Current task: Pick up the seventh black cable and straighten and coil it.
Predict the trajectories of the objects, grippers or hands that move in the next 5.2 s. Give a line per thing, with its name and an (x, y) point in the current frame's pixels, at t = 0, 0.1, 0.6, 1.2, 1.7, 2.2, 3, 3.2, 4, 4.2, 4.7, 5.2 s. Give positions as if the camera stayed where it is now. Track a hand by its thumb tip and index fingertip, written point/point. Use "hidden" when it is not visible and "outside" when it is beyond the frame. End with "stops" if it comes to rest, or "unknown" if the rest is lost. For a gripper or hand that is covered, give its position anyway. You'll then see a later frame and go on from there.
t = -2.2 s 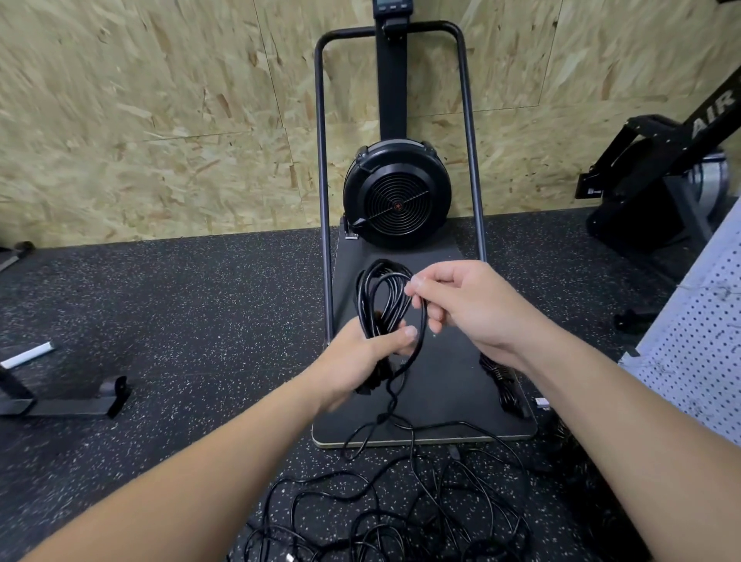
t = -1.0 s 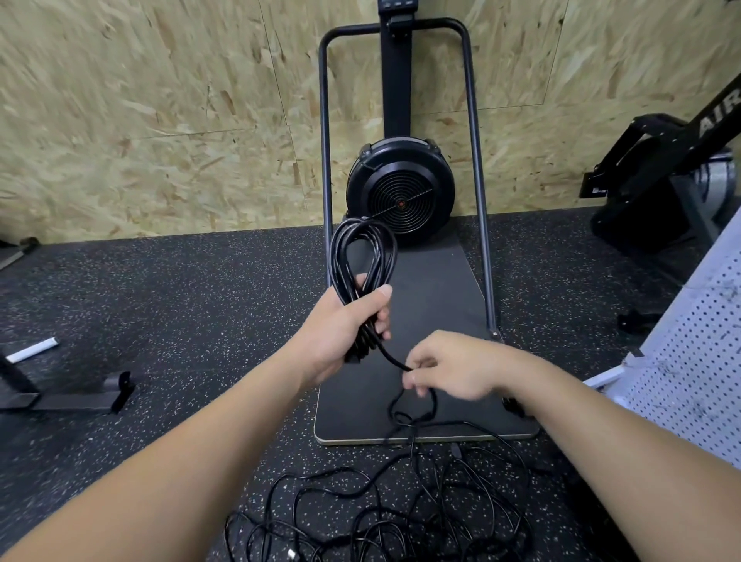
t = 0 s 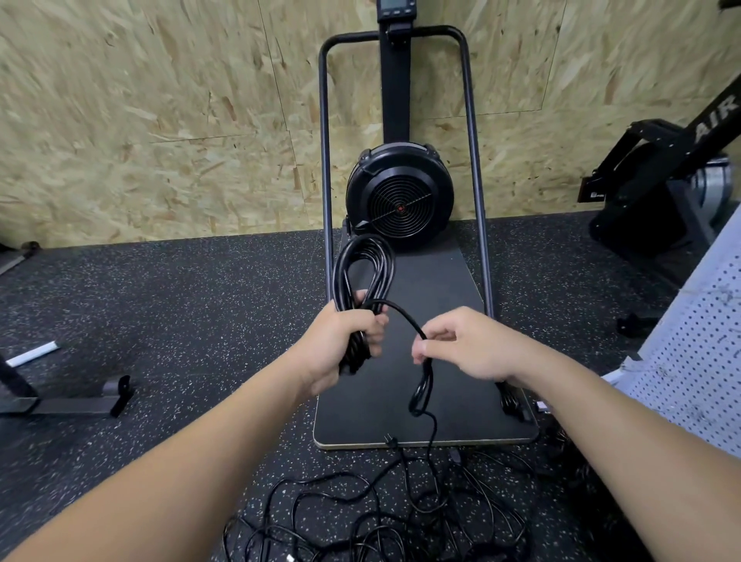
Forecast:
black power cable: (361, 295) (351, 293) (395, 324) (405, 330) (346, 280) (350, 302) (355, 298) (378, 322) (385, 304) (369, 295) (356, 312) (336, 299)
left hand: (381, 334)/(384, 314) (376, 323)/(378, 305) (426, 341)/(411, 353) (442, 370)/(432, 367) (386, 297)/(380, 285) (380, 305)/(371, 321) (373, 336)/(384, 315) (400, 355)/(388, 356) (419, 328)/(412, 327) (403, 320)/(393, 317) (383, 335)/(388, 334) (365, 305)/(365, 311)
right hand: (419, 349)/(419, 361) (423, 333)/(423, 346) (434, 261)/(426, 270) (417, 278)/(413, 249) (385, 334)/(365, 382) (398, 331)/(388, 324) (416, 314)/(424, 339) (419, 289)/(426, 299) (431, 363)/(400, 351) (404, 363)/(406, 379) (398, 372)/(438, 381) (424, 357)/(433, 381)

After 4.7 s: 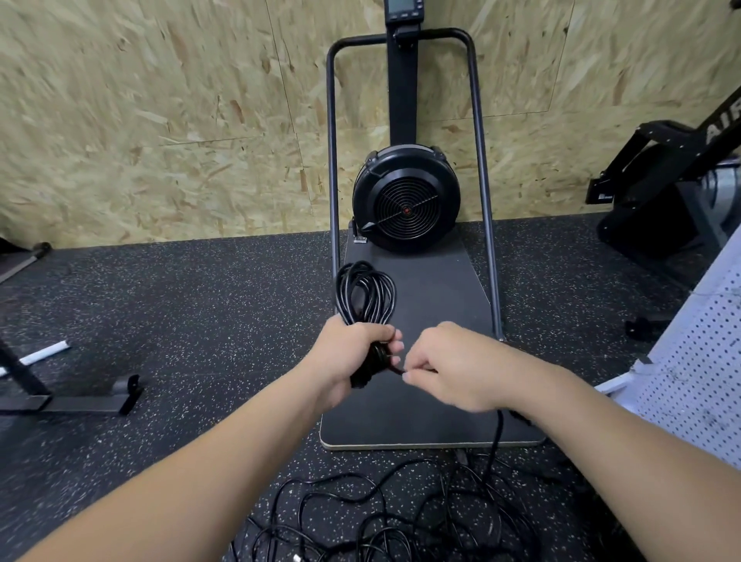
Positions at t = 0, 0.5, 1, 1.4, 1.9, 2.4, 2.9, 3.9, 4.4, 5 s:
black power cable: (365, 313) (345, 300) (364, 300) (351, 296) (352, 294) (387, 313) (337, 281) (359, 298) (399, 322) (331, 279)
left hand: (392, 336)/(397, 335) (374, 306)/(374, 312) (400, 302)/(389, 316) (386, 300)/(388, 297) (388, 299)/(392, 284) (417, 332)/(423, 322) (367, 297)/(366, 303) (391, 314)/(390, 314) (427, 339)/(428, 335) (366, 280)/(365, 289)
right hand: (408, 373)/(448, 382) (433, 358)/(442, 382) (414, 376)/(445, 391) (418, 351)/(406, 368) (423, 373)/(401, 388) (431, 347)/(408, 343) (397, 372)/(419, 388) (415, 318)/(425, 333) (445, 283)/(452, 271) (415, 337)/(431, 355)

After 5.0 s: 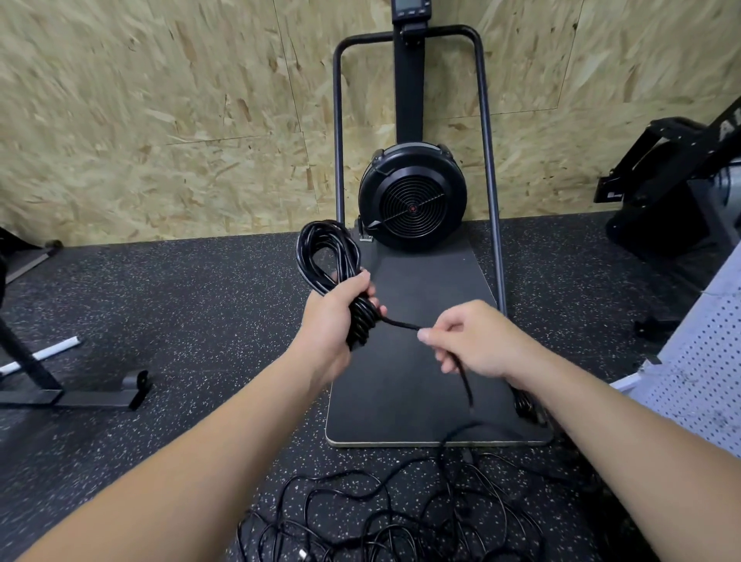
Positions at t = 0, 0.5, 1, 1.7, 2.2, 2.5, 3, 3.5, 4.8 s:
black power cable: (338, 276) (372, 301) (403, 343) (390, 329) (420, 346) (433, 337) (437, 344) (440, 356) (436, 381)
left hand: (372, 277)/(371, 286) (403, 302)/(394, 319) (418, 380)/(420, 373) (405, 360)/(405, 358) (417, 390)/(420, 375) (445, 386)/(466, 375) (465, 390)/(462, 372) (462, 395)/(446, 402) (414, 416)/(399, 406)
right hand: (421, 335)/(437, 353) (418, 314)/(429, 338) (423, 358)/(437, 353) (421, 352)/(428, 339) (436, 334)/(421, 332) (441, 269)/(431, 297) (424, 266)/(436, 280) (434, 276)/(463, 314) (446, 367)/(445, 369)

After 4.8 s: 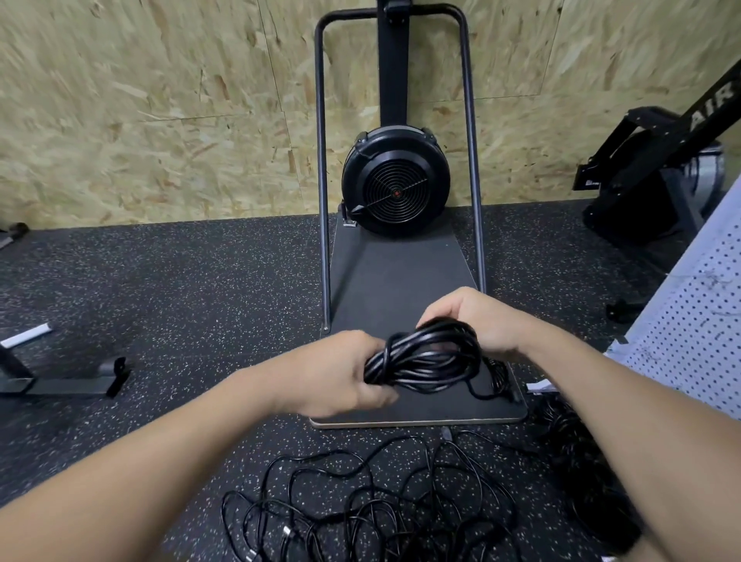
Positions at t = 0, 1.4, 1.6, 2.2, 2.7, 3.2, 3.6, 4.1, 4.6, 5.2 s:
black power cable: (415, 359) (414, 420) (419, 399) (371, 313) (400, 376) (420, 366) (360, 296) (402, 384) (427, 376) (395, 316)
left hand: (393, 393)/(378, 383) (410, 447)/(361, 410) (417, 428)/(393, 376) (385, 348)/(367, 333) (392, 390)/(372, 361) (413, 394)/(404, 353) (367, 324)/(347, 312) (414, 413)/(379, 376) (432, 412)/(408, 364) (414, 342)/(389, 315)
right hand: (425, 347)/(423, 348) (392, 389)/(414, 374) (401, 362)/(414, 368) (410, 353)/(414, 376) (392, 353)/(402, 363) (422, 328)/(447, 345) (413, 345)/(439, 372) (393, 339)/(430, 359) (421, 341)/(450, 358) (411, 327)/(413, 343)

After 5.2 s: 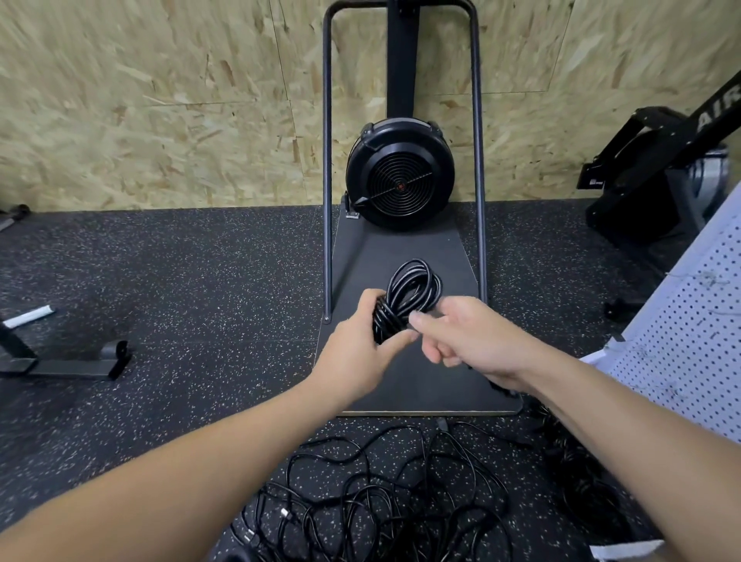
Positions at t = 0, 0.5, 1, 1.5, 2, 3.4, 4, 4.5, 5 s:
black power cable: (399, 305) (391, 338) (366, 319) (381, 331) (394, 336) (413, 335) (418, 339) (424, 359) (431, 343)
left hand: (417, 331)/(393, 304) (402, 292)/(398, 310) (378, 273)/(371, 302) (404, 288)/(394, 306) (394, 321)/(405, 308) (412, 300)/(415, 290) (414, 303)/(410, 297) (406, 308)/(396, 308) (429, 288)/(412, 261)
right hand: (415, 316)/(416, 332) (410, 296)/(434, 335) (408, 299)/(412, 295) (405, 281)/(403, 312) (403, 309)/(423, 335) (416, 295)/(432, 307) (424, 259)/(422, 285) (429, 300)/(409, 297) (416, 297)/(418, 280)

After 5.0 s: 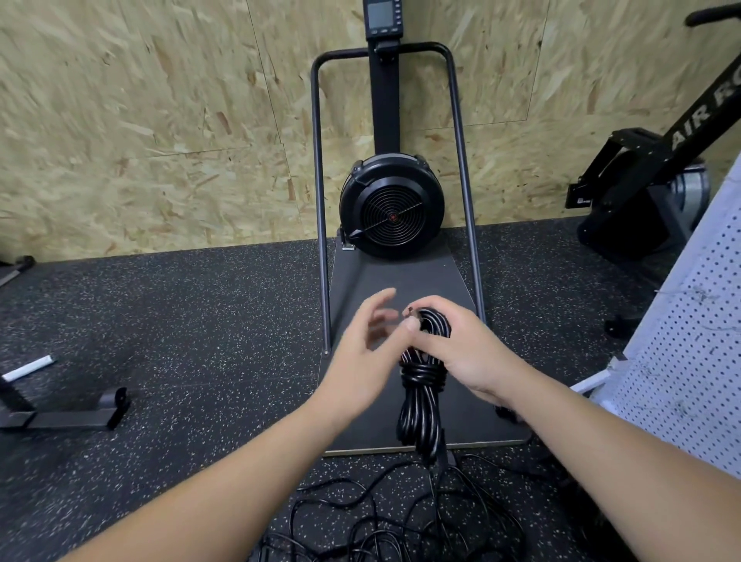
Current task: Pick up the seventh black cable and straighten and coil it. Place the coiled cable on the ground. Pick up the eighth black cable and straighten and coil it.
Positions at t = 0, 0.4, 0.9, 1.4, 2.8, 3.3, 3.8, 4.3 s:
black power cable: (424, 378) (426, 379) (438, 372) (433, 342) (473, 391) stops
black power cable: hidden hidden hidden hidden hidden (413, 473) (399, 430) (390, 362)
left hand: (416, 324)/(399, 296) (456, 375)/(438, 349) (462, 374)/(451, 348) (451, 350)/(438, 336) (436, 425)/(438, 421) (398, 494)/(400, 472) (372, 468)/(378, 460) (373, 378)/(383, 375)
right hand: (405, 332)/(406, 314) (416, 330)/(404, 309) (429, 282)/(423, 302) (452, 317)/(438, 322) (451, 425)/(447, 423) (419, 483)/(428, 459) (416, 438)/(420, 449) (408, 335)/(407, 348)

